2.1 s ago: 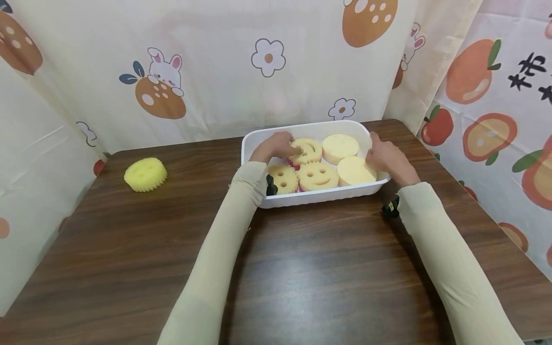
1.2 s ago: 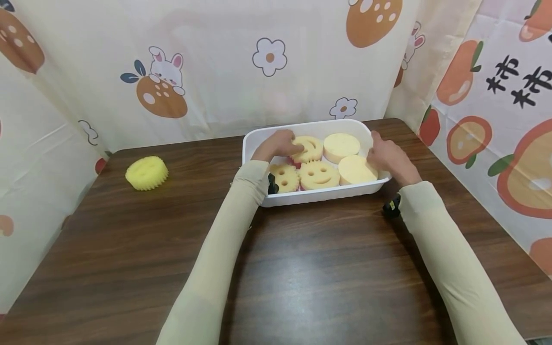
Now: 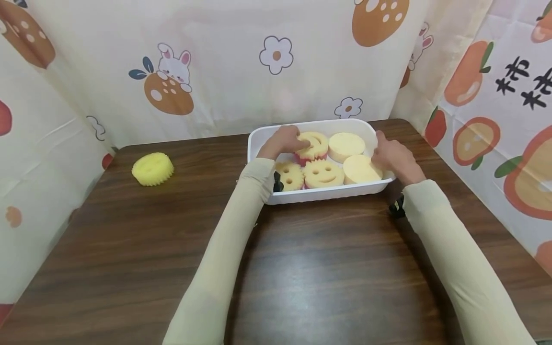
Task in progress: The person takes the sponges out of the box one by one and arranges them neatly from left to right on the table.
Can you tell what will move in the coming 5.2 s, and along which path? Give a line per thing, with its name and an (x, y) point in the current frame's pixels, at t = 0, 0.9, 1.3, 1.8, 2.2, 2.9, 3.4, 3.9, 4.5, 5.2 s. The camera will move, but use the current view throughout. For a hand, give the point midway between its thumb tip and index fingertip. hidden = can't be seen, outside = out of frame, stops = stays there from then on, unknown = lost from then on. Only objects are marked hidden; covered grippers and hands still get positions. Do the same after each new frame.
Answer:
yellow and pink smiley sponge: (311, 147) (308, 142) (305, 138) (301, 133) (297, 129) (281, 124) (270, 125) (263, 122) (249, 122) (237, 125)
left hand: (303, 143) (299, 137) (298, 132) (293, 126) (289, 120) (271, 117) (260, 117) (253, 117) (239, 119) (226, 124)

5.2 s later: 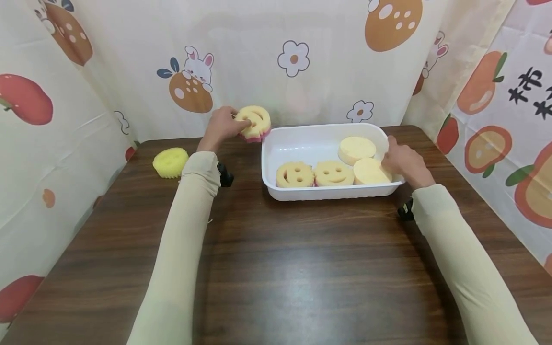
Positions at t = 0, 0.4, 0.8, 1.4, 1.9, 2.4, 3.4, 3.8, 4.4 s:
yellow and pink smiley sponge: (254, 124) (246, 127) (239, 131) (231, 140) (225, 147) (222, 152) (217, 157) stops
left hand: (243, 122) (236, 123) (231, 129) (221, 140) (213, 146) (211, 148) (204, 158) (203, 157) (203, 152)

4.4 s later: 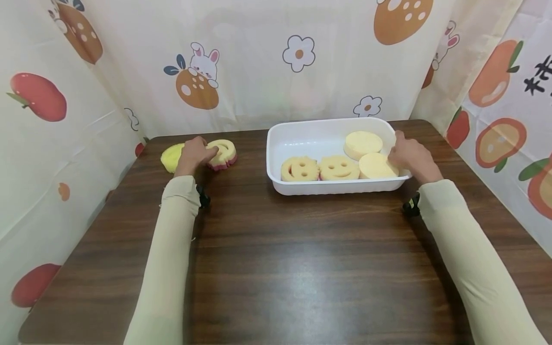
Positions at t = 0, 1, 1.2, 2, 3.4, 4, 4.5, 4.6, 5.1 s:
left hand: (208, 148) (207, 144) (207, 142) (223, 132) (257, 129) (266, 132) (273, 134) (274, 134) (282, 135)

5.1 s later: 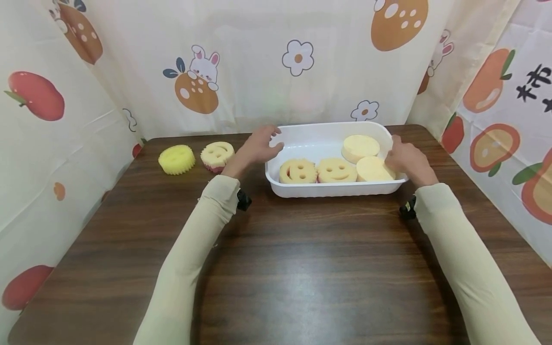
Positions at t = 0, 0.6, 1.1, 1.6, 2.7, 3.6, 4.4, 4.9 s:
left hand: (281, 138) (286, 142) (292, 145) (299, 152) (304, 164) (304, 166) (300, 172) (303, 172)

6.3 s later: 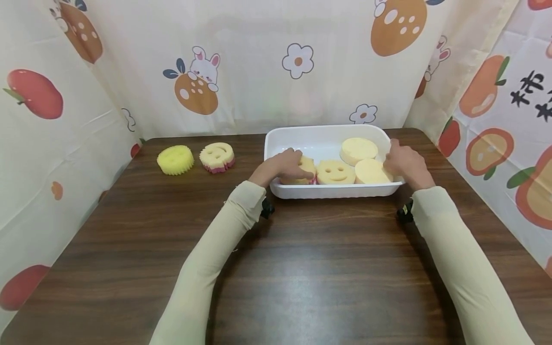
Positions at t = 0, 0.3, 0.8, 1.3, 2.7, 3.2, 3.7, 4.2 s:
yellow and pink smiley sponge: (298, 172) (299, 169) (299, 166) (297, 160) (293, 146) (287, 143) (281, 141) (276, 137)
left hand: (307, 170) (308, 164) (308, 162) (305, 153) (297, 134) (291, 133) (285, 131) (279, 126)

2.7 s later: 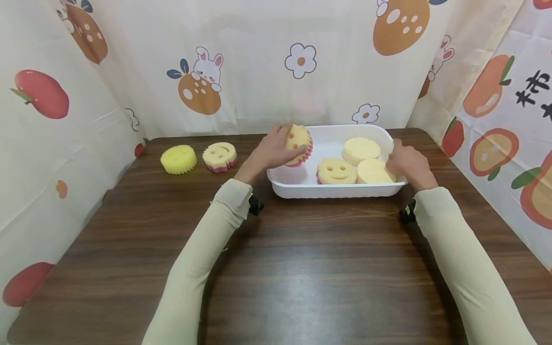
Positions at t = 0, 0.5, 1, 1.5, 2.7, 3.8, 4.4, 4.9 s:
yellow and pink smiley sponge: (295, 146) (289, 143) (284, 141) (278, 137) (261, 133) (247, 138) (247, 142) (250, 145)
left hand: (299, 134) (293, 132) (287, 131) (281, 126) (261, 121) (246, 125) (246, 130) (251, 134)

